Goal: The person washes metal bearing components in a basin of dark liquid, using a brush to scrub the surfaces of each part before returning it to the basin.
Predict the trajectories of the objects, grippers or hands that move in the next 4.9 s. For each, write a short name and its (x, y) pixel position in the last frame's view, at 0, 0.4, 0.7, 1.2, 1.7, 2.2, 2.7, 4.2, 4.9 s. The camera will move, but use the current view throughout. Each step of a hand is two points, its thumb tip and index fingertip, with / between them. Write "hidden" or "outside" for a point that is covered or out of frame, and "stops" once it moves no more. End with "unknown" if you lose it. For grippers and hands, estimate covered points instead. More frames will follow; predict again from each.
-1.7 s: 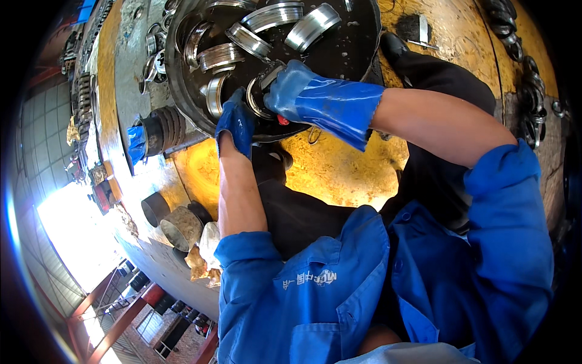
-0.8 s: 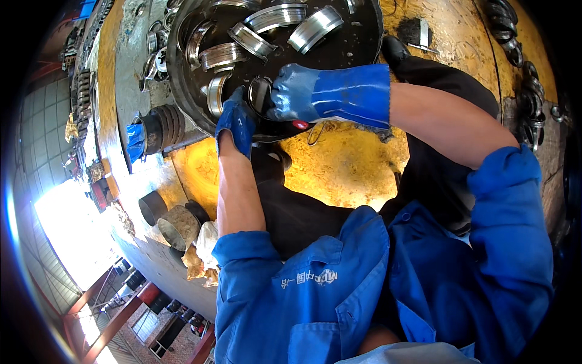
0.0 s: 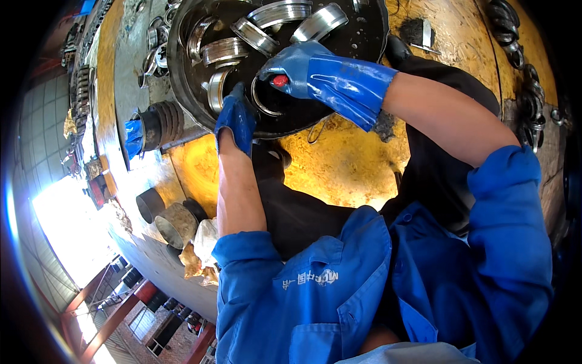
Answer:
paintbrush with red-tipped black handle: (273, 80) (274, 118) (271, 72) (269, 87) (286, 58) (290, 55) (292, 95) (289, 98) (279, 52)
steel bearing ring: (262, 98) (260, 91) (262, 99) (263, 98) (263, 96) (280, 88) (266, 94) (277, 89) (283, 83)
left hand: (235, 85)/(250, 91) (247, 99)/(249, 95) (236, 90)/(246, 85) (235, 86)/(248, 81) (247, 83)/(256, 82) (264, 69)/(278, 72) (260, 92)/(263, 84) (263, 90)/(275, 88) (261, 86)/(271, 83)
right hand: (283, 82)/(263, 76) (294, 128)/(281, 126) (285, 85)/(268, 83) (288, 95)/(266, 87) (274, 44)/(298, 52) (275, 51)/(289, 50) (283, 102)/(296, 99) (285, 98)/(281, 90) (260, 62)/(270, 64)

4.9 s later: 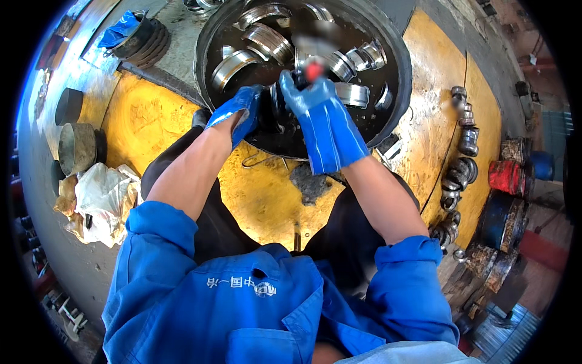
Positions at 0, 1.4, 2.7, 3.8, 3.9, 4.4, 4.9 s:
paintbrush with red-tipped black handle: (301, 84) (306, 82) (286, 99) (281, 116) (284, 109) (289, 98) (275, 109)
steel bearing ring: (275, 106) (264, 104) (259, 107) (251, 112) (256, 112) (262, 110) (251, 108)
left hand: (259, 94)/(265, 97) (258, 83)/(269, 86) (253, 88)/(265, 97) (258, 94)/(257, 101) (257, 94)/(261, 103) (262, 88)/(271, 99) (251, 86)/(262, 96)
right hand: (283, 78)/(285, 85) (309, 67)/(310, 79) (279, 95)/(282, 106) (279, 124)/(273, 110) (283, 115)/(280, 102) (287, 103)/(286, 93) (274, 115)/(268, 104)

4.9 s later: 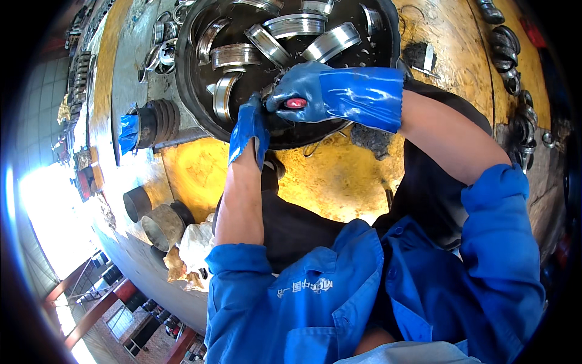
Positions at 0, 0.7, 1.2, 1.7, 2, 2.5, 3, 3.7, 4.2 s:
paintbrush with red-tipped black handle: (281, 103) (288, 120) (306, 67) (297, 93) (307, 61) (293, 126) (308, 62) (307, 68) (288, 118)
steel bearing ring: (270, 111) (274, 99) (289, 101) (282, 96) (284, 100) (282, 96) (283, 100) (284, 98) (284, 93)
left hand: (255, 94)/(271, 94) (255, 89)/(269, 89) (265, 85)/(274, 83) (263, 79)/(274, 76) (261, 83)/(272, 82) (258, 76)/(269, 83) (264, 76)/(273, 82) (264, 80)/(269, 80) (260, 82)/(269, 77)
right hand: (283, 109)/(272, 103) (295, 121)/(282, 117) (302, 79)/(294, 73) (296, 108)/(285, 101) (297, 70)/(290, 65) (294, 126)/(284, 122) (303, 74)/(303, 71) (300, 78)/(295, 71) (289, 121)/(278, 116)

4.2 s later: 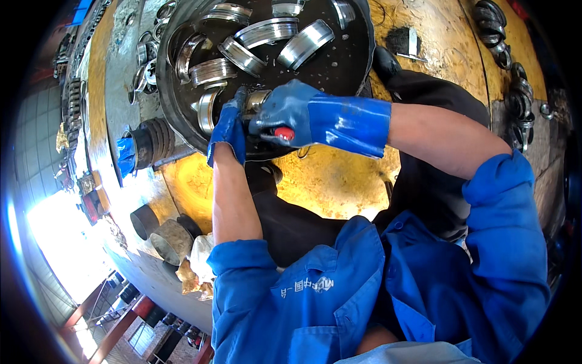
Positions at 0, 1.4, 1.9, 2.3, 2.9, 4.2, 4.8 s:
paintbrush with red-tipped black handle: (266, 130) (284, 60) (270, 50) (256, 63) (265, 72) (303, 66) (296, 62)
steel bearing ring: (257, 106) (257, 112) (247, 122) stops
left hand: (236, 97)/(245, 89) (245, 87)/(252, 92) (225, 86)/(227, 86) (200, 84)/(220, 76) (213, 73)/(238, 62) (274, 54)/(274, 55) (236, 73)/(236, 72)
right hand: (267, 133)/(255, 130) (274, 71)/(280, 71) (266, 48)/(264, 47) (252, 60)/(247, 60) (262, 78)/(252, 75) (297, 77)/(287, 67) (287, 67)/(284, 61)

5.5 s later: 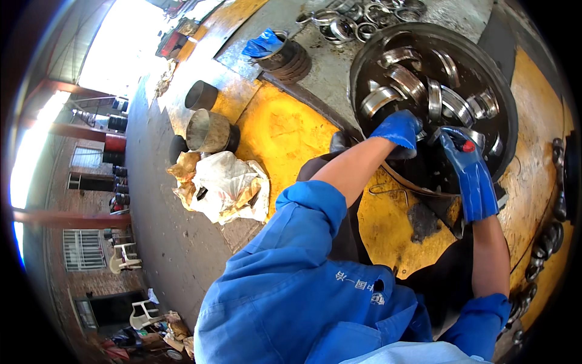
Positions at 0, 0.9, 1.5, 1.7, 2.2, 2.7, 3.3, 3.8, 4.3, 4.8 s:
paintbrush with red-tipped black handle: (447, 139) (440, 138) (440, 129) (443, 124) (414, 156) (444, 128) (423, 151) (428, 144) (422, 145) (409, 162)
steel bearing ring: (417, 135) (421, 143) (428, 144) (423, 142) (445, 145) (440, 148) (444, 144) (427, 144) (432, 145) (425, 140)
left hand: (410, 142)/(412, 132) (404, 115)/(405, 120) (412, 120)/(412, 123) (410, 119)/(409, 123) (420, 119)/(422, 127) (421, 118)/(418, 124) (418, 120)/(418, 125) (415, 117)/(409, 124) (407, 117)/(407, 118) (412, 120)/(404, 126)
right hand: (443, 137)/(442, 131) (436, 132)/(437, 136) (436, 126)/(436, 131) (442, 115)/(443, 128) (409, 155)/(411, 149) (438, 122)/(440, 122) (421, 152)/(422, 143) (419, 146)/(422, 137) (420, 150)/(422, 140) (409, 167)/(410, 154)

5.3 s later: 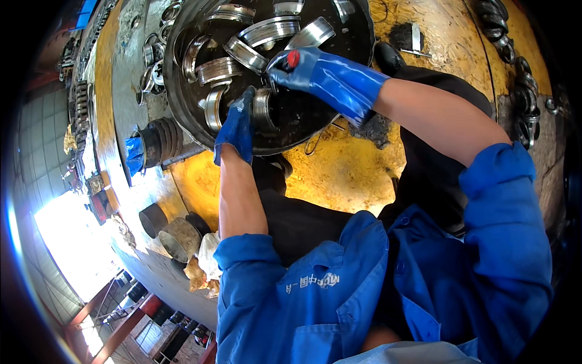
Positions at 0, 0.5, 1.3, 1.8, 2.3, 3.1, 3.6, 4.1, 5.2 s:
paintbrush with red-tipped black handle: (279, 71) (279, 120) (271, 117) (280, 58) (284, 92) (284, 91) (285, 46) (271, 75) (289, 72)
steel bearing ring: (263, 109) (266, 102) (258, 108) (266, 106) (267, 105) (258, 103) (242, 91) (248, 91) (281, 107)
left hand: (242, 100)/(250, 91) (239, 99)/(249, 90) (238, 102)/(245, 98) (235, 99)/(243, 94) (242, 99)/(251, 92) (237, 93)/(245, 89) (229, 95)/(220, 83) (221, 79)/(239, 73) (255, 87)/(263, 88)
right hand: (274, 76)/(281, 71) (278, 132)/(273, 123) (272, 120)/(273, 118) (268, 61)/(285, 58) (274, 98)/(281, 93) (278, 91)/(285, 89) (270, 43)/(275, 41) (265, 68)/(269, 70) (289, 83)/(292, 79)

